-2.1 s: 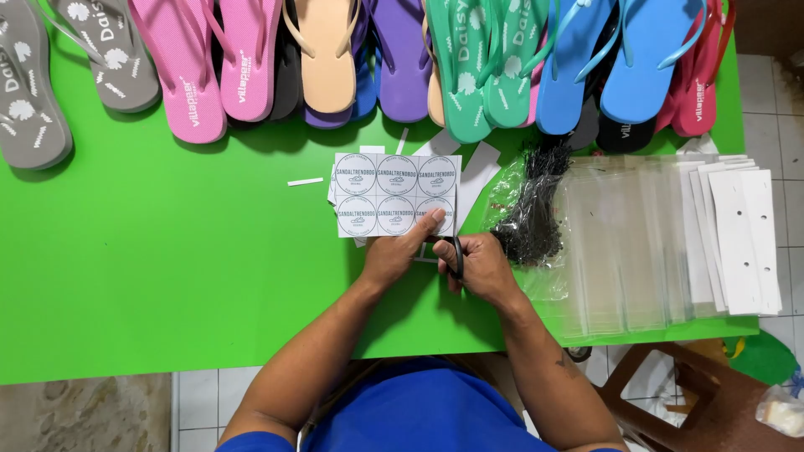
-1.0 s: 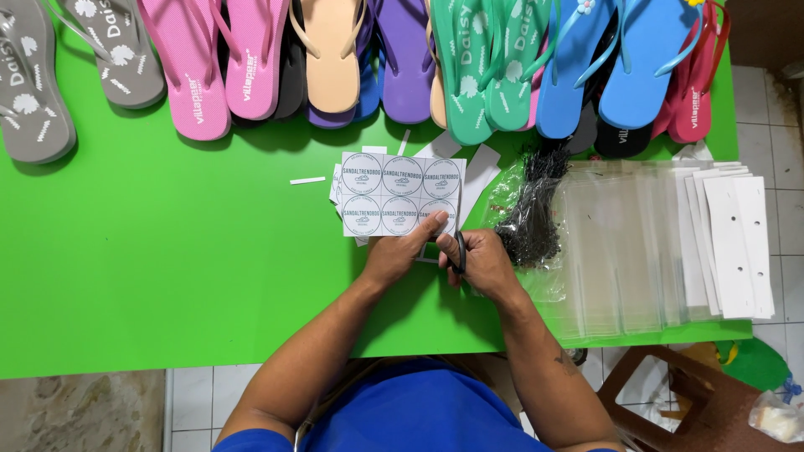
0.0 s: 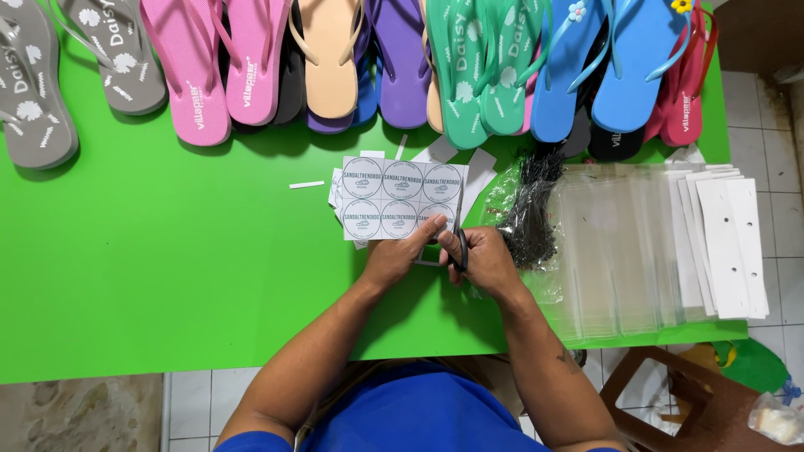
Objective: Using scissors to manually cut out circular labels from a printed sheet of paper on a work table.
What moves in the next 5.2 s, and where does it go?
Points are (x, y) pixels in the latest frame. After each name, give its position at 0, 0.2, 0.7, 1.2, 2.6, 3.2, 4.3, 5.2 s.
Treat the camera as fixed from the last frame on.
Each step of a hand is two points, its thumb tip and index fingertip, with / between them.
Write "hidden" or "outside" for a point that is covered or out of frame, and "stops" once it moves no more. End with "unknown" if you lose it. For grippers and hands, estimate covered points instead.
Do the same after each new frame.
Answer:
black-handled scissors: (460, 232) (460, 232) (459, 233) (460, 233) (464, 226) (462, 224) (504, 210) (442, 253)
printed sheet of circular labels: (403, 200) (404, 200) (404, 199) (405, 200) (407, 202) (408, 202) (413, 185) (413, 186)
left hand: (442, 217)/(442, 215) (445, 219)/(437, 222) (447, 219)/(437, 226) (438, 225)/(440, 214) (433, 229)/(435, 224) (423, 243)/(437, 215) (424, 204)/(420, 200) (425, 205)/(415, 201)
right hand: (436, 232)/(441, 264) (437, 230)/(442, 264) (434, 229)/(441, 265) (435, 228)/(442, 264) (441, 221)/(445, 258) (439, 219)/(445, 258) (476, 208)/(471, 226) (423, 255)/(427, 281)

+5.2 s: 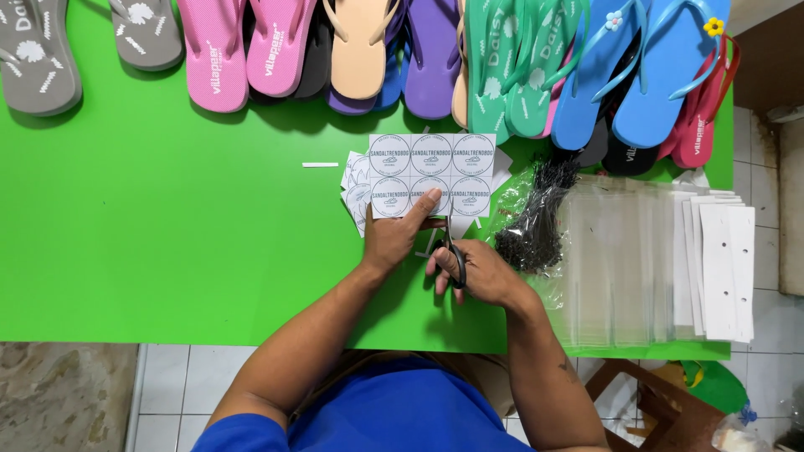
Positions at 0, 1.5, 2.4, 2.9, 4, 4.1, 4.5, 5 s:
left hand: (441, 197)/(430, 192) (442, 189)/(431, 183) (442, 191)/(431, 180) (445, 195)/(431, 185) (445, 191)/(423, 174) (450, 193)/(427, 176) (450, 198)/(434, 183) (453, 196)/(437, 183)

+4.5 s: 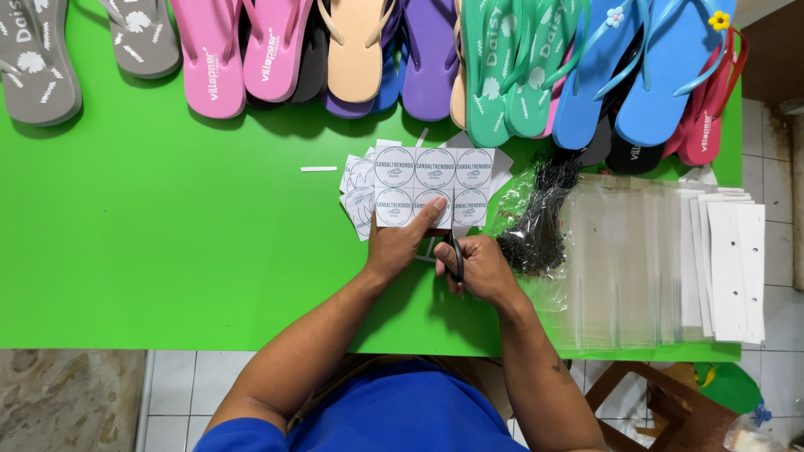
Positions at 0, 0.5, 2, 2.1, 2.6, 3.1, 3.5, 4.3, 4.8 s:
left hand: (449, 202)/(432, 187) (451, 200)/(435, 186) (449, 205)/(435, 188) (448, 203)/(434, 187) (454, 203)/(436, 186) (449, 198)/(432, 184) (448, 214)/(433, 199) (453, 210)/(439, 202) (456, 208)/(442, 205)

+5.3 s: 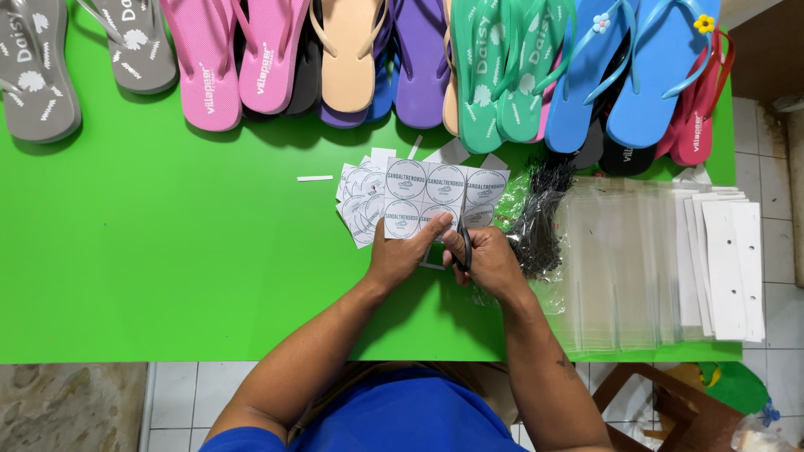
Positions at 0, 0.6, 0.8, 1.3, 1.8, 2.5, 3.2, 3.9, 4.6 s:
black-handled scissors: (464, 230) (463, 230) (463, 229) (463, 230) (468, 227) (466, 227) (481, 262) (465, 279) (477, 280)
printed sheet of circular labels: (437, 201) (435, 201) (434, 200) (430, 201) (428, 201) (429, 201) (380, 192) (299, 223) (299, 223)
left hand: (453, 213)/(440, 214) (451, 212)/(438, 214) (451, 212)/(438, 214) (447, 212)/(436, 215) (445, 212)/(435, 214) (444, 211)/(433, 215) (414, 201)/(403, 203) (294, 214)/(241, 200) (474, 207)/(461, 162)
right hand: (440, 229)/(447, 264) (440, 228)/(448, 267) (440, 228)/(448, 268) (440, 228)/(448, 268) (445, 222)/(455, 265) (445, 220)/(449, 262) (455, 272)/(449, 274) (442, 295)/(443, 283) (454, 299)/(456, 282)

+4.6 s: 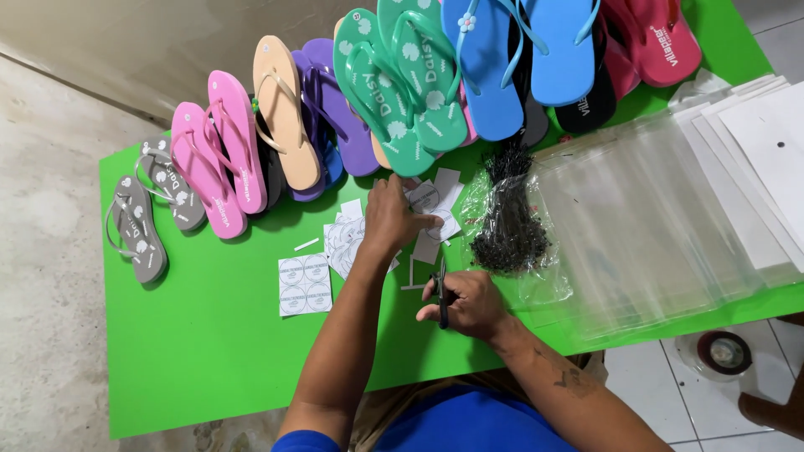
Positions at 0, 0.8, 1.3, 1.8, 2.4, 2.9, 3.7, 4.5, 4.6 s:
black-handled scissors: (442, 291) (452, 291) (446, 224) (402, 279) (386, 267) stops
two-label paper strip: (433, 211) (386, 219) (386, 227) (357, 216) (367, 222) stops
left hand: (436, 223)/(409, 189) (374, 230)/(366, 225) (373, 237)/(373, 241) (348, 231)/(352, 243) (358, 233)/(360, 247) (359, 232)/(360, 245) (359, 231)/(360, 244) stops
right hand: (417, 316)/(427, 298) (421, 316)/(428, 288) (411, 231)/(431, 213) (378, 283)/(404, 302) (359, 270)/(394, 295) (357, 269)/(390, 298) (361, 270)/(392, 301) (364, 274)/(396, 300) (366, 277)/(397, 302)

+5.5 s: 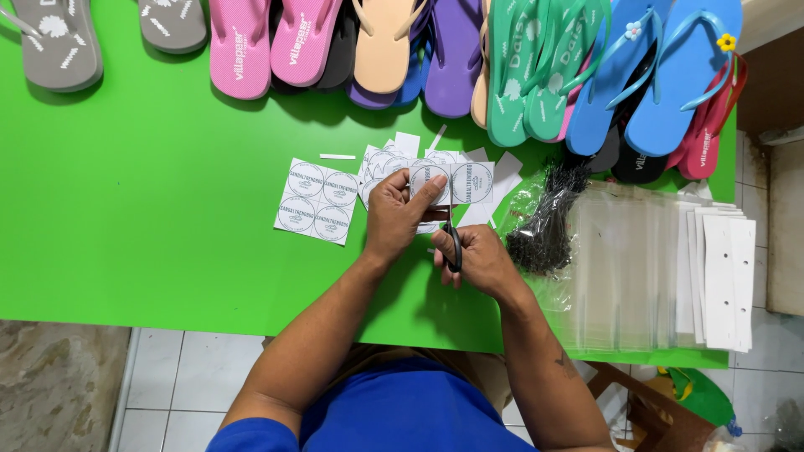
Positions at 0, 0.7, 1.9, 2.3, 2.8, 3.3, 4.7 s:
left hand: (446, 175)/(437, 185) (448, 174)/(438, 185) (446, 178)/(436, 189) (446, 178)/(436, 189) (445, 181)/(437, 190) (438, 180)/(430, 190) (441, 178)/(428, 168)
right hand: (428, 229)/(437, 265) (429, 231)/(439, 266) (430, 233)/(441, 267) (429, 234)/(442, 269) (431, 230)/(443, 266) (427, 227)/(439, 263) (448, 236)/(440, 275)

